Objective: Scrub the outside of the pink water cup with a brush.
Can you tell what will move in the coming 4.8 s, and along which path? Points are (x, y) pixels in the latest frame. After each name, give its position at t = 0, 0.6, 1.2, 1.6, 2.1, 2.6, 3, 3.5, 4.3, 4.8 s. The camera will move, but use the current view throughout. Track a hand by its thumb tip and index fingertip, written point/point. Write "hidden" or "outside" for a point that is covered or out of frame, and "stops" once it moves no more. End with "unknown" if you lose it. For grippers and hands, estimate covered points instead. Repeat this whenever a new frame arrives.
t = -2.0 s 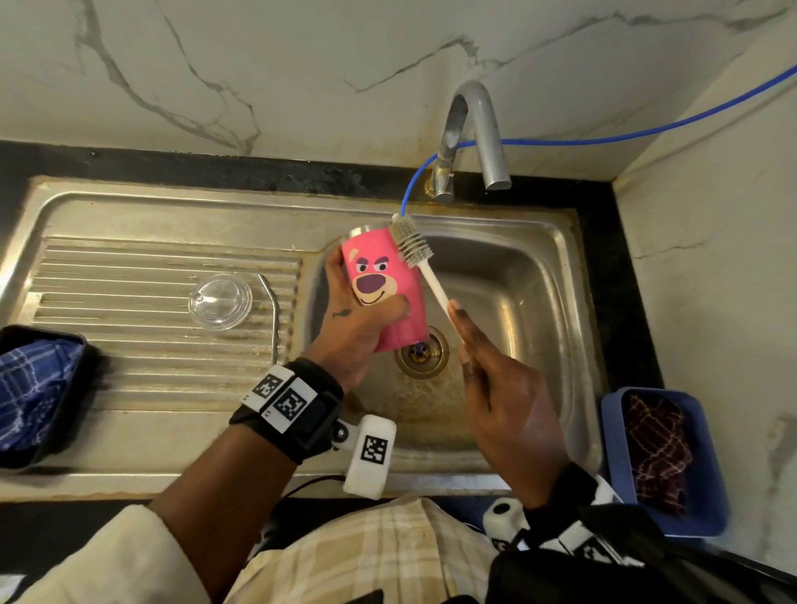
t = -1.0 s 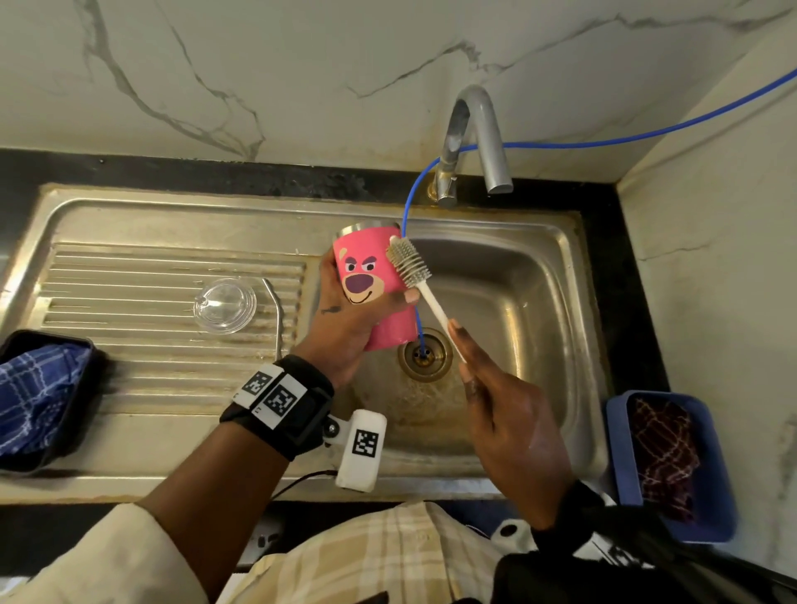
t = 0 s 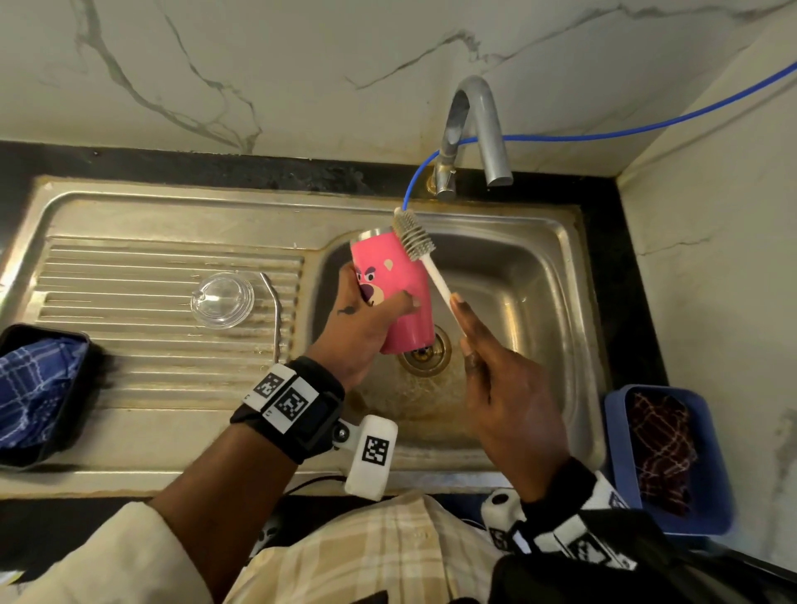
pink bear cup: (392, 290) (381, 281) (385, 288) (385, 285) (388, 294) (391, 294) (395, 286) (378, 278) (385, 280) (375, 273)
white bottle brush: (436, 275) (428, 286) (432, 281) (432, 286) (437, 283) (438, 273) (432, 271) (429, 283) (431, 273) (430, 292)
left hand: (414, 302)/(387, 265) (410, 300)/(376, 253) (409, 304)/(378, 260) (405, 302)/(385, 257) (417, 311)/(384, 261) (414, 306)/(379, 261) (411, 292)/(389, 253) (393, 288)/(378, 244) (410, 300)/(379, 248) (398, 293)/(368, 243)
right hand: (468, 357)/(465, 294) (469, 367)/(460, 306) (473, 362)/(467, 304) (471, 367)/(465, 311) (475, 366)/(469, 306) (472, 360)/(468, 300) (471, 357)/(465, 295) (468, 369)/(460, 309) (470, 361)/(466, 298) (469, 381)/(461, 319)

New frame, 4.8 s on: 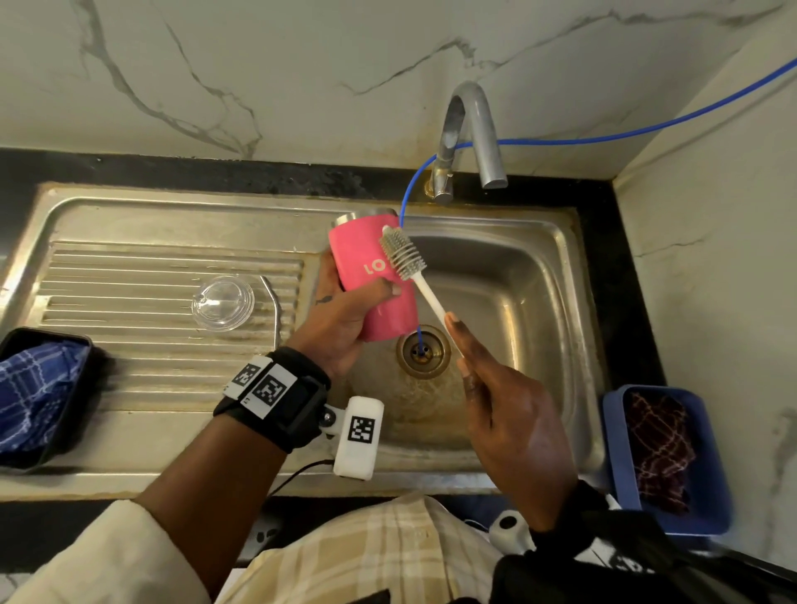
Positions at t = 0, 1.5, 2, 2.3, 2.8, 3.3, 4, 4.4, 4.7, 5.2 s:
pink bear cup: (374, 275) (384, 278) (390, 280) (382, 279) (388, 277) (383, 276) (375, 275) (373, 271) stops
white bottle brush: (427, 293) (439, 272) (442, 262) (441, 275) (439, 270) (430, 263) (437, 285) (435, 288) (436, 271) (432, 279)
left hand: (396, 295)/(367, 245) (415, 302)/(380, 254) (416, 306)/(386, 252) (408, 300)/(383, 252) (408, 300)/(378, 259) (415, 297)/(375, 254) (404, 297)/(365, 255) (399, 289)/(368, 251) (393, 284)/(383, 248) (387, 281)/(380, 251)
right hand: (466, 381)/(458, 319) (474, 361)/(469, 299) (477, 350)/(475, 289) (476, 361)/(472, 298) (474, 354)/(472, 294) (467, 346)/(465, 286) (472, 366)/(469, 309) (469, 370)/(465, 315) (471, 359)/(467, 301) (469, 362)/(463, 304)

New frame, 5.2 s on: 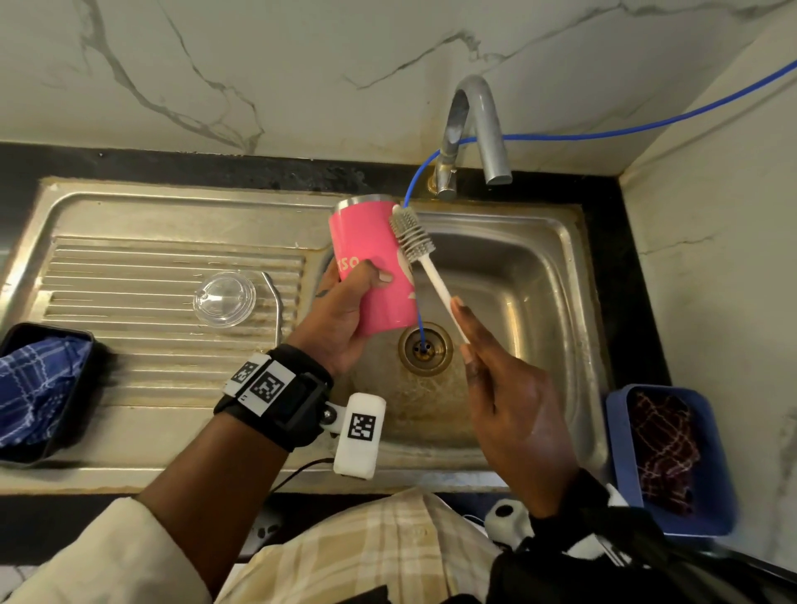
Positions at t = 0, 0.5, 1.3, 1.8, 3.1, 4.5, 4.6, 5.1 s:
pink bear cup: (374, 264) (370, 262) (386, 262) (384, 248) (387, 263) (396, 267) (395, 264) (376, 259)
white bottle brush: (435, 276) (436, 285) (451, 267) (452, 275) (445, 276) (454, 261) (449, 246) (440, 259)
left hand: (389, 278)/(382, 248) (385, 270)/(375, 246) (396, 271)/(398, 245) (394, 254)/(398, 232) (382, 226)/(401, 238) (374, 233)/(397, 237) (366, 230)/(398, 238) (339, 228)/(387, 236)
right hand: (471, 361)/(466, 302) (472, 366)/(466, 309) (480, 348)/(480, 296) (482, 350)/(479, 297) (481, 353)/(478, 298) (486, 330)/(484, 280) (481, 317)/(479, 268) (473, 333)/(469, 283)

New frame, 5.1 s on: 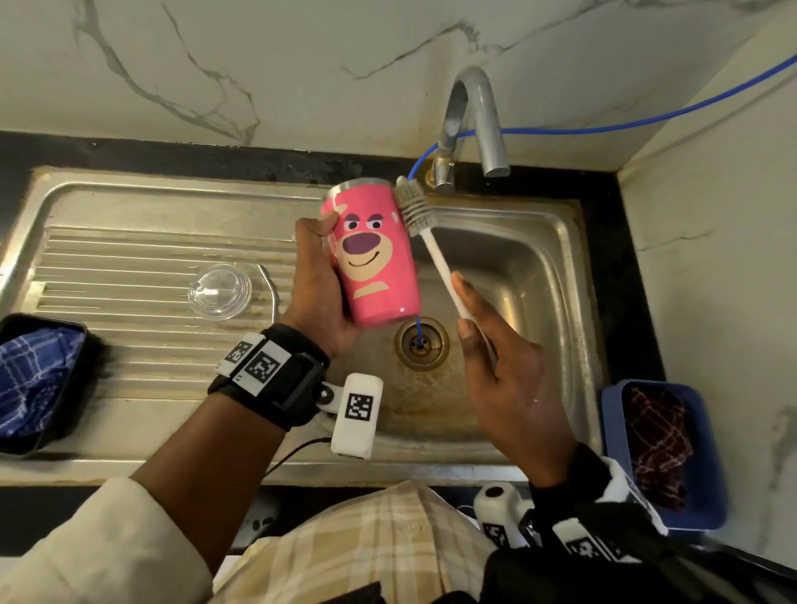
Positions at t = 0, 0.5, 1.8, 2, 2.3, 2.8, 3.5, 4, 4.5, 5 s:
pink bear cup: (372, 252) (361, 239) (366, 244) (345, 236) (357, 240) (344, 237) (356, 238) (357, 238) (350, 232) (362, 234)
white bottle brush: (436, 252) (424, 278) (400, 289) (404, 309) (399, 285) (402, 298) (405, 282) (405, 265) (403, 264) (404, 254)
left hand: (335, 219)/(383, 228) (322, 198)/(365, 210) (331, 206)/(381, 226) (309, 200)/(353, 215) (321, 200)/(365, 218) (313, 198)/(357, 213) (322, 197)/(361, 211) (324, 200)/(360, 211) (320, 196)/(362, 207) (328, 201)/(370, 213)
right hand: (469, 326)/(465, 275) (473, 359)/(462, 302) (453, 367)/(439, 306) (456, 381)/(439, 322) (447, 361)/(433, 301) (449, 369)/(435, 312) (452, 362)/(441, 300) (451, 346)/(440, 282) (451, 352)/(440, 290) (451, 340)/(441, 279)

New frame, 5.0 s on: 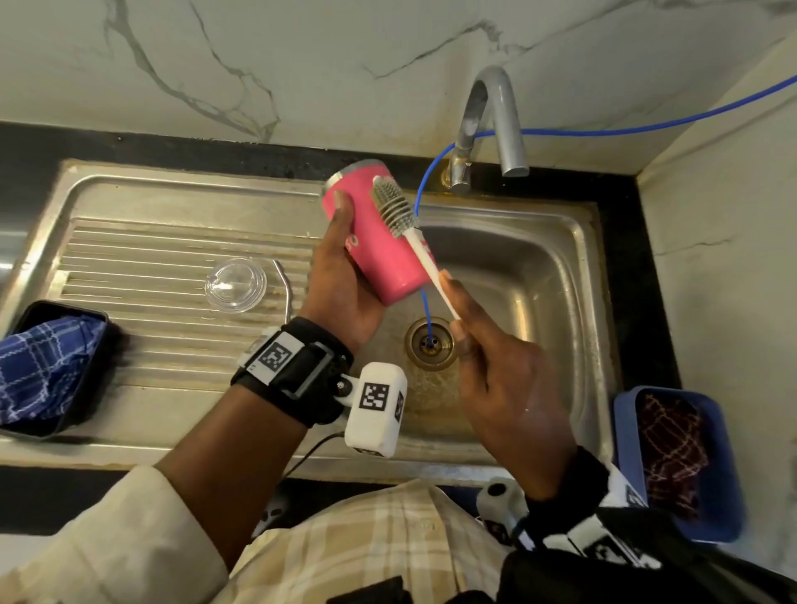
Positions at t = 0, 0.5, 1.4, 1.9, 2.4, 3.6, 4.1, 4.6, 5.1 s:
pink bear cup: (377, 232) (372, 226) (383, 244) (367, 234) (351, 233) (380, 245) (378, 242) (365, 233) (341, 225)
white bottle brush: (420, 252) (420, 265) (413, 269) (418, 279) (419, 292) (419, 278) (420, 279) (422, 283) (410, 292)
left hand: (346, 198)/(386, 211) (332, 194)/(377, 202) (350, 202)/(393, 221) (334, 195)/(375, 211) (322, 199)/(368, 212) (361, 196)/(387, 224) (342, 198)/(386, 219) (329, 192)/(375, 210) (303, 186)/(353, 202)
right hand: (464, 339)/(456, 277) (467, 353)/(457, 293) (460, 345)/(450, 288) (462, 356)/(452, 298) (463, 364)/(452, 306) (464, 355)/(456, 298) (467, 358)/(459, 299) (467, 359)/(458, 303) (458, 363)/(447, 306)

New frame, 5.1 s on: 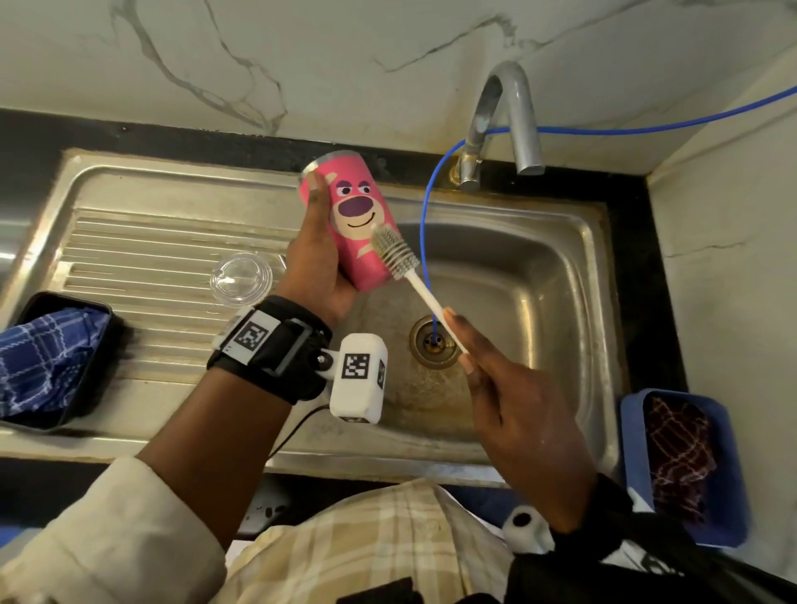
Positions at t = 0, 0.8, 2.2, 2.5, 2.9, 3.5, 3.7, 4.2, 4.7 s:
pink bear cup: (351, 220) (373, 227) (353, 218) (381, 226) (377, 229) (367, 215) (367, 223) (381, 235) (383, 234)
white bottle brush: (422, 290) (439, 275) (431, 287) (441, 257) (442, 268) (449, 272) (451, 281) (453, 279) (456, 271)
left hand: (314, 180)/(363, 198) (331, 185)/(383, 201) (323, 174)/(347, 200) (345, 181)/(384, 197) (339, 188)/(387, 199) (377, 164)/(362, 199) (385, 185)/(369, 205) (385, 201)/(392, 217) (396, 203)/(391, 217)
right hand: (469, 364)/(460, 305) (482, 357)/(473, 298) (476, 365)/(466, 306) (484, 340)/(480, 279) (484, 351)/(479, 293) (490, 358)/(486, 298) (493, 358)/(486, 302) (493, 358)/(488, 300) (494, 352)/(490, 294)

